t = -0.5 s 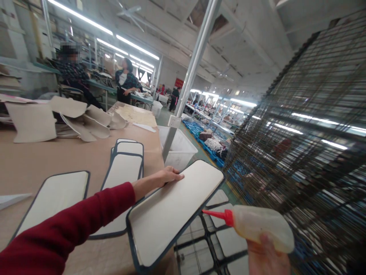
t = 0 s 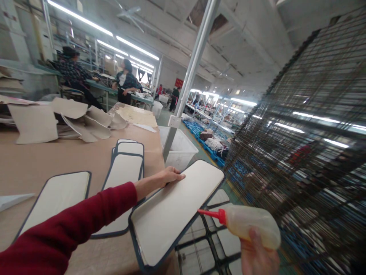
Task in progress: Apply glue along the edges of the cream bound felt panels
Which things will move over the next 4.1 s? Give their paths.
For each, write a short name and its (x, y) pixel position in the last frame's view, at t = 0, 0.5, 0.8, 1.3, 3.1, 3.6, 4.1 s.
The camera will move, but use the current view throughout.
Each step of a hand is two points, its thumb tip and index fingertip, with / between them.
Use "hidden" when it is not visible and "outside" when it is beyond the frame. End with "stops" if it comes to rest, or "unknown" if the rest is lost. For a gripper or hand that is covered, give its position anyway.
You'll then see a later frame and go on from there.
cream felt panel with dark binding: (175, 213) (175, 212) (175, 213) (175, 211) (176, 204) (174, 199) (174, 196)
glue squeeze bottle with red nozzle: (249, 225) (246, 227) (246, 231) (244, 233) hidden hidden (251, 241)
left hand: (190, 179)/(185, 181) (189, 178)/(184, 181) (189, 179)/(184, 181) (189, 178)/(183, 180) (186, 175)/(179, 177) (182, 171)/(175, 173) (181, 168)/(175, 171)
right hand: (253, 226)/(255, 222) (246, 227)/(249, 224) (247, 229)/(252, 226) (239, 235)/(250, 232) unknown

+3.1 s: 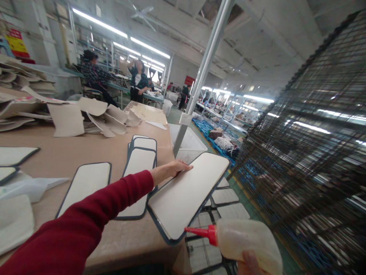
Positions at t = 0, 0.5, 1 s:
cream felt panel with dark binding: (188, 196) (186, 191) (186, 188)
left hand: (198, 169)/(190, 171) (194, 166)/(187, 168) (193, 163)/(187, 166)

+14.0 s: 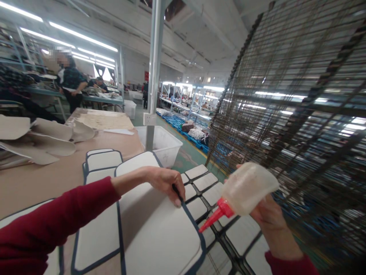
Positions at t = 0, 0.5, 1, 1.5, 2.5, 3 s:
cream felt panel with dark binding: (157, 225) (158, 231) (156, 234) (146, 231) (150, 231) (151, 230)
glue squeeze bottle with red nozzle: (246, 190) (248, 194) (247, 197) (263, 187) (246, 194) (243, 194)
left hand: (182, 211)/(183, 212) (182, 214)/(184, 214) (182, 218)/(183, 216) (174, 217)/(175, 213) (176, 214)/(180, 211) (176, 214)/(180, 210)
right hand: (261, 196)/(247, 168) (268, 202)/(248, 171) (261, 201)/(248, 174) (295, 200)/(286, 156) (265, 201)/(243, 170) (259, 203)/(242, 171)

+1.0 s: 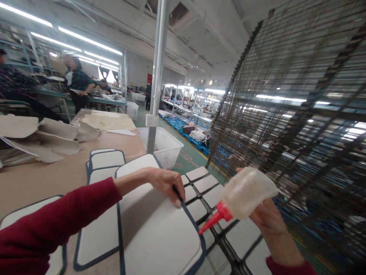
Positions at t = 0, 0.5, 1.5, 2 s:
cream felt panel with dark binding: (157, 227) (148, 224) (152, 224) (153, 224)
glue squeeze bottle with red nozzle: (245, 195) (259, 184) (243, 191) (241, 192)
left hand: (182, 213)/(183, 212) (174, 212)/(176, 210) (176, 209)/(180, 208) (177, 209)/(180, 207)
right hand: (257, 199)/(246, 173) (286, 195)/(281, 156) (260, 197)/(241, 169) (255, 199)/(240, 170)

